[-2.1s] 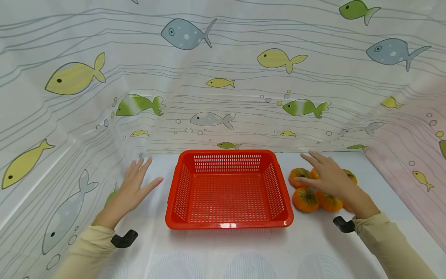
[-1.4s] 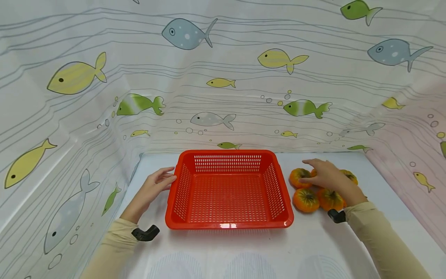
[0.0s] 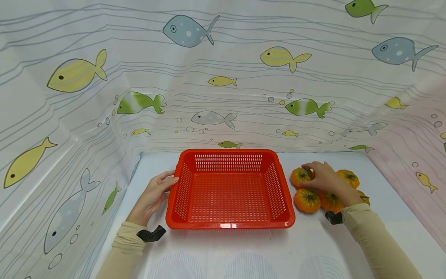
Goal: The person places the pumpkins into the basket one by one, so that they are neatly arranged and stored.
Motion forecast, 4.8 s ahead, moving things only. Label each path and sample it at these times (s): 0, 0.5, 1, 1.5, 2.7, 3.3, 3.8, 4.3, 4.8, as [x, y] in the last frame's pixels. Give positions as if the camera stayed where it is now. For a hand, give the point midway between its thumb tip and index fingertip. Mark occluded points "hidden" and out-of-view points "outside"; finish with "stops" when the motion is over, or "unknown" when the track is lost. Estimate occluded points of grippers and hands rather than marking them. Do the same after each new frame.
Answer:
small orange pumpkin: [302, 177] [302, 173] [300, 167] [293, 162] [265, 162] [247, 164] [233, 167] [221, 170] [212, 173]
right hand: [297, 177] [297, 171] [296, 166] [289, 161] [261, 163] [244, 164] [228, 168] [217, 170] [206, 173]

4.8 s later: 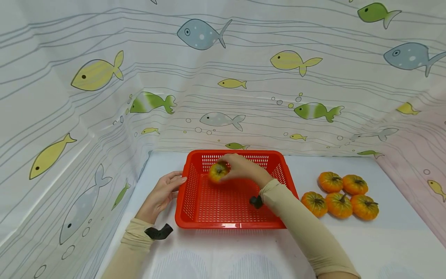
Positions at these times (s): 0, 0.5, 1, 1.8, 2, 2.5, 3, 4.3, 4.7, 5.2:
small orange pumpkin: [219, 173] [212, 177] [209, 179] stops
right hand: [213, 173] [206, 176] [203, 178] [203, 178] [203, 178] [204, 176] [204, 173] [231, 158] [248, 157] [273, 154]

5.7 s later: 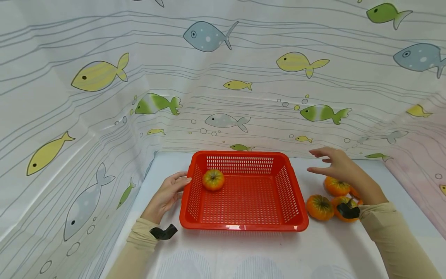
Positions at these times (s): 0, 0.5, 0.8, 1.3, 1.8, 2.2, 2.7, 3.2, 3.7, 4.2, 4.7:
small orange pumpkin: [337, 185] [337, 185] [337, 185] [337, 185] [335, 185] [335, 185] [333, 183] [329, 177] [322, 171] [314, 168] [301, 165]
right hand: [304, 162] [319, 173] [324, 178] [328, 182] [331, 185] [330, 185] [328, 183] [323, 177] [316, 171] [308, 167] [296, 166]

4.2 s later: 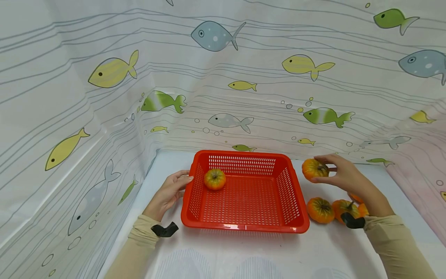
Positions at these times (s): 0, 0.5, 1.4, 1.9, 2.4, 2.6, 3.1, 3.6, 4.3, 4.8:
small orange pumpkin: [316, 170] [303, 167] [278, 167] [266, 168] [255, 170] [252, 172] [245, 176] [242, 177] [238, 179] [237, 178]
right hand: [310, 169] [297, 167] [272, 169] [260, 169] [249, 171] [245, 172] [239, 176] [236, 177] [232, 179] [230, 179]

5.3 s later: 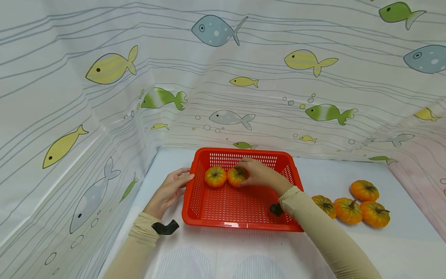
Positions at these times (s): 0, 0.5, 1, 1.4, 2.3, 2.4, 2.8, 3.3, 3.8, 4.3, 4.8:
right hand: [232, 178] [232, 178] [233, 177] [233, 173] [251, 162] [254, 161] [266, 160] [281, 161] [299, 165] [312, 171] [332, 176]

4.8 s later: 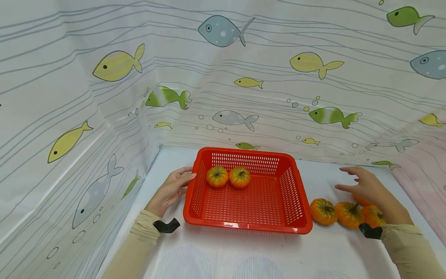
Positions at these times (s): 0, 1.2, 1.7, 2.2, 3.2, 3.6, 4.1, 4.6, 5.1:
small orange pumpkin: [364, 195] [364, 195] [365, 195] [365, 194] [368, 191] [362, 184] [348, 176] [334, 171] [324, 167]
right hand: [334, 179] [360, 190] [364, 192] [366, 192] [368, 190] [363, 184] [347, 176] [330, 171] [319, 168]

